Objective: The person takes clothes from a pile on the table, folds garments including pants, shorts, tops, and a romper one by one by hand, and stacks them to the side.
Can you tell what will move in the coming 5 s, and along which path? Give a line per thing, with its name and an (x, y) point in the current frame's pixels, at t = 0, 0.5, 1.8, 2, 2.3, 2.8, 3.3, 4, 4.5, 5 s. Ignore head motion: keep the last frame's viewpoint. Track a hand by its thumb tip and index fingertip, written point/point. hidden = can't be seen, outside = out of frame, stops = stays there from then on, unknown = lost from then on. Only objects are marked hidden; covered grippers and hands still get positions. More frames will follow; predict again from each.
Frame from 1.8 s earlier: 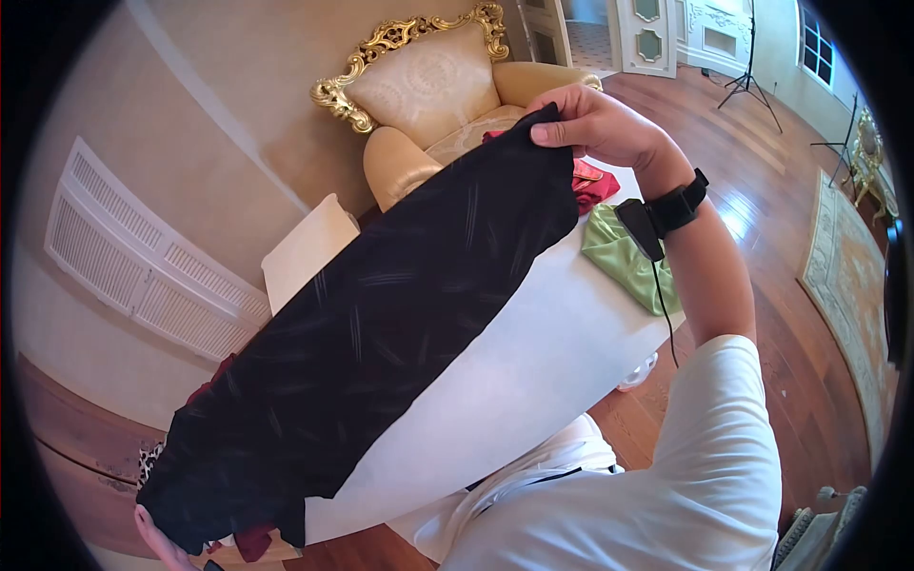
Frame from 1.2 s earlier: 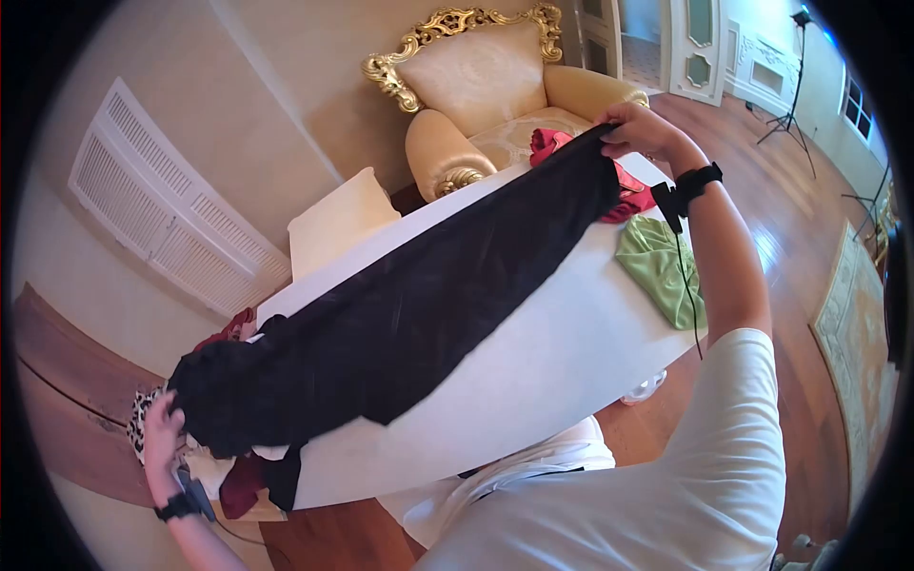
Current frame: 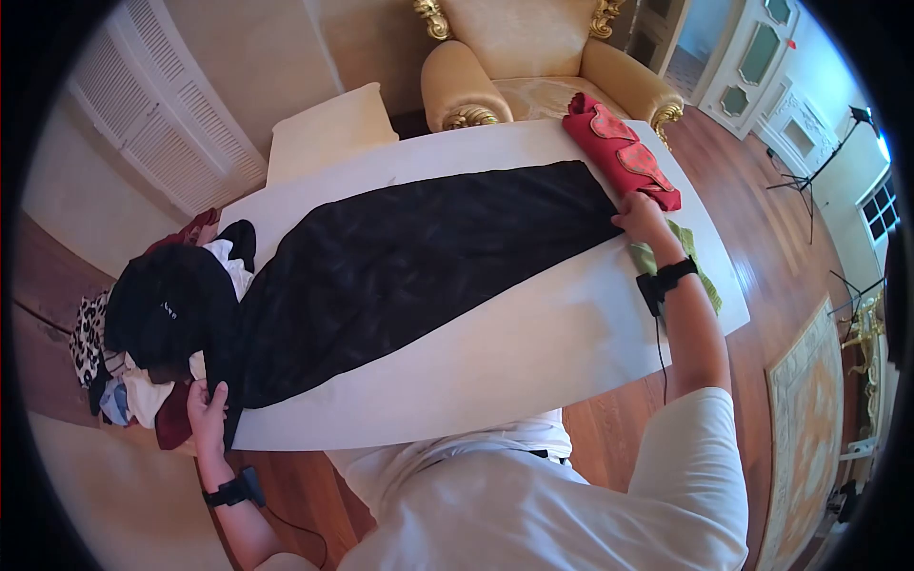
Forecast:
black patterned pants: (407, 267) (402, 310) (388, 323) (383, 323) (381, 324) (389, 335) (390, 339) (437, 316) (430, 318) (426, 320)
left hand: (221, 384)/(216, 383) (237, 426)/(222, 419) (255, 436)/(247, 437) (261, 438)/(252, 443) (272, 436)/(267, 438) (241, 442)/(244, 437) (241, 429)/(223, 420) (358, 408)/(354, 405) (378, 422)/(373, 419) (375, 425)/(368, 425)
right hand: (615, 223)/(623, 212) (643, 209)/(644, 200) (636, 231)/(647, 224) (638, 207)/(637, 204) (646, 206)/(642, 193) (654, 214)/(653, 214) (643, 214)/(648, 208) (651, 214)/(654, 205) (647, 224)/(647, 215) (645, 224)/(649, 214)

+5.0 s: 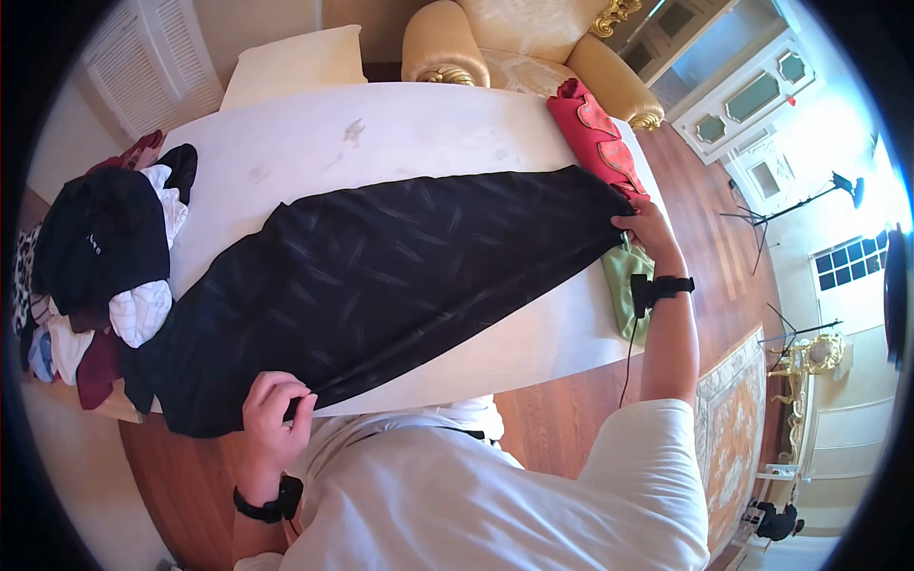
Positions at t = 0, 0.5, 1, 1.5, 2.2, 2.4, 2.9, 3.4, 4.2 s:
black patterned pants: (374, 280) (377, 283) (375, 287) (372, 284) (393, 276) (390, 276) (379, 281) (323, 296) (339, 287)
left hand: (309, 395)/(302, 395) (311, 409)/(303, 401) (312, 409)/(310, 406) (255, 379)/(239, 353) (262, 353)/(214, 302) unknown
right hand: (613, 220)/(618, 211) (610, 213)/(626, 215) (600, 213)/(602, 208) (606, 214)/(608, 224) (628, 231)/(626, 226) (614, 216)/(613, 225) (629, 178)/(620, 165) (463, 206)/(455, 186) (495, 165)/(485, 160)

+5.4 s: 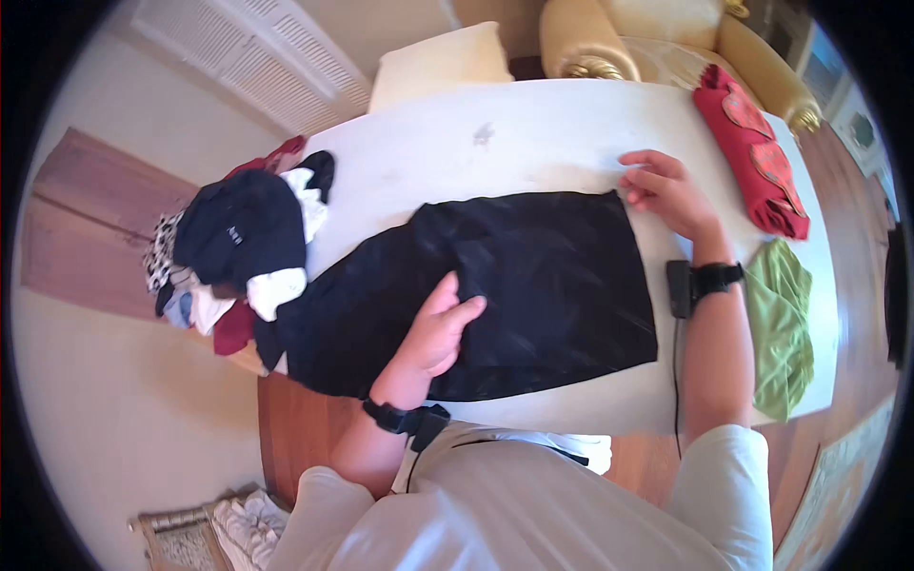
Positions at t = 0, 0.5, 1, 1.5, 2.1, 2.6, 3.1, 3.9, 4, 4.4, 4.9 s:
black patterned pants: (471, 293) (457, 301) (462, 300) (467, 300) (463, 301) (462, 301) (448, 306) (448, 306) (448, 304) stops
left hand: (485, 300)/(487, 264) (484, 301)/(487, 265) (482, 301)/(487, 266) (482, 299)/(486, 265) (482, 300)/(487, 265) (482, 299)/(486, 262) (488, 293)/(491, 250) (497, 285)/(504, 244) (497, 284)/(504, 244) (479, 295)/(483, 258) (468, 309)/(455, 275)

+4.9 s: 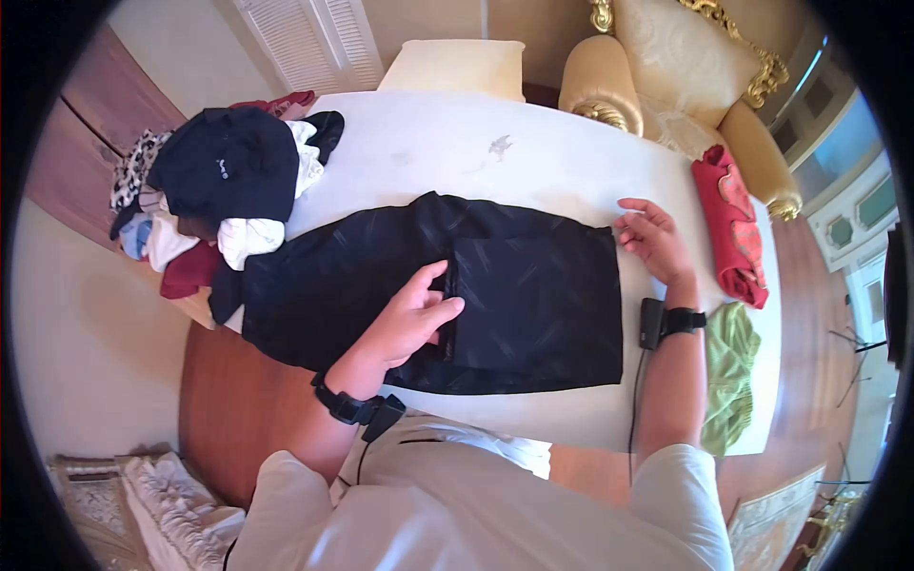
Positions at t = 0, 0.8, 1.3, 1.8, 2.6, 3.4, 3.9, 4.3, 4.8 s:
black patterned pants: (443, 293) (433, 291) (479, 277) (506, 277) (495, 278) (479, 295) (477, 295) (468, 291) (468, 291)
left hand: (460, 302)/(446, 268) (526, 303)/(520, 215) (739, 272)/(745, 192) (730, 268)/(723, 200) (728, 268)/(719, 259) (569, 288)/(572, 284) (550, 303)/(536, 263) (585, 341)/(603, 300) (587, 362)/(599, 303)
right hand: (629, 216)/(620, 205) (608, 229)/(609, 228) (750, 235)/(725, 214) (739, 213)/(714, 205) (720, 210)/(688, 206) (672, 203)/(654, 195) stops

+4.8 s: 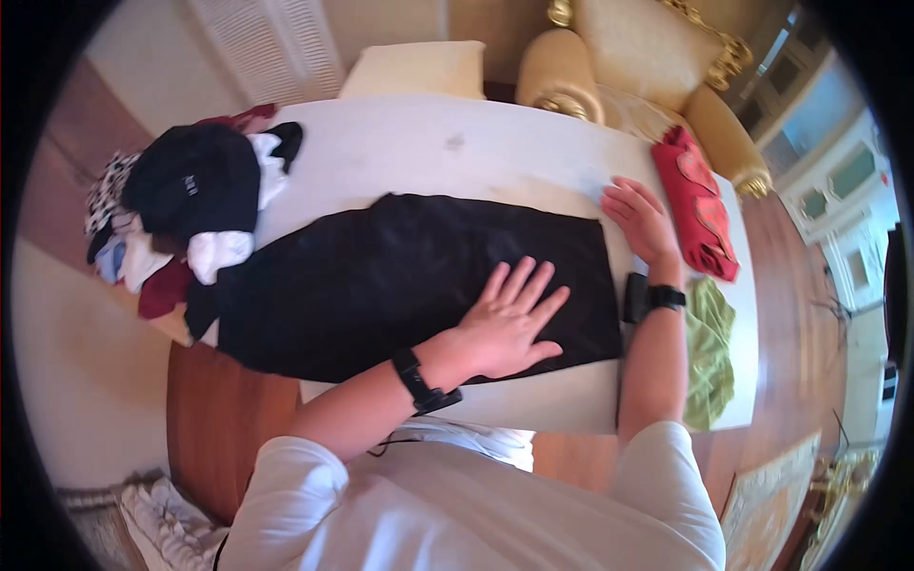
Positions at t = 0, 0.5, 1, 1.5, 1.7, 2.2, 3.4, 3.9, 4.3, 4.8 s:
black patterned pants: (428, 285) (420, 293) (422, 294) (466, 293) (472, 289) (475, 288) (439, 274) (402, 280) (453, 270) (453, 270)
left hand: (555, 346)/(561, 287) (227, 315)/(210, 318) (234, 313)/(234, 317) (340, 286)/(330, 260) (415, 282)/(398, 261) (420, 314)/(397, 261) (411, 314)/(395, 263) (351, 238)/(345, 223) (462, 333)/(429, 262) (451, 325)/(458, 269)
right hand: (629, 188)/(616, 181) (629, 191)/(618, 185) (627, 190)/(615, 185) (626, 189)/(615, 184) (627, 189)/(615, 184) (626, 189)/(615, 183) (584, 241)/(590, 219) (522, 326)/(522, 303) (553, 338)/(557, 314) (579, 328)/(594, 300)

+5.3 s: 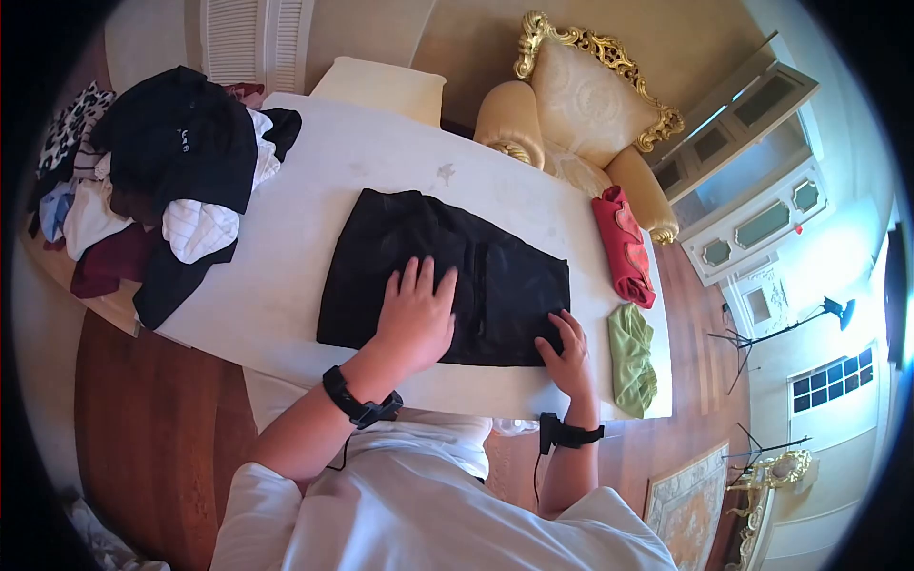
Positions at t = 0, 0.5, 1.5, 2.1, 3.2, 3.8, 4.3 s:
black patterned pants: (443, 283) (443, 283) (473, 287) (527, 304) stops
left hand: (447, 317)/(448, 269) (461, 301)/(444, 260) (370, 263)/(377, 242) (523, 257)/(513, 233) (487, 291)/(467, 253) (486, 279)/(464, 254) (500, 286)/(480, 271)
right hand: (541, 342)/(553, 317) (544, 342)/(558, 317) (362, 329)/(394, 257) (580, 339)/(590, 313) (573, 263)/(565, 284) (565, 344)/(581, 312) (554, 301)/(551, 303)

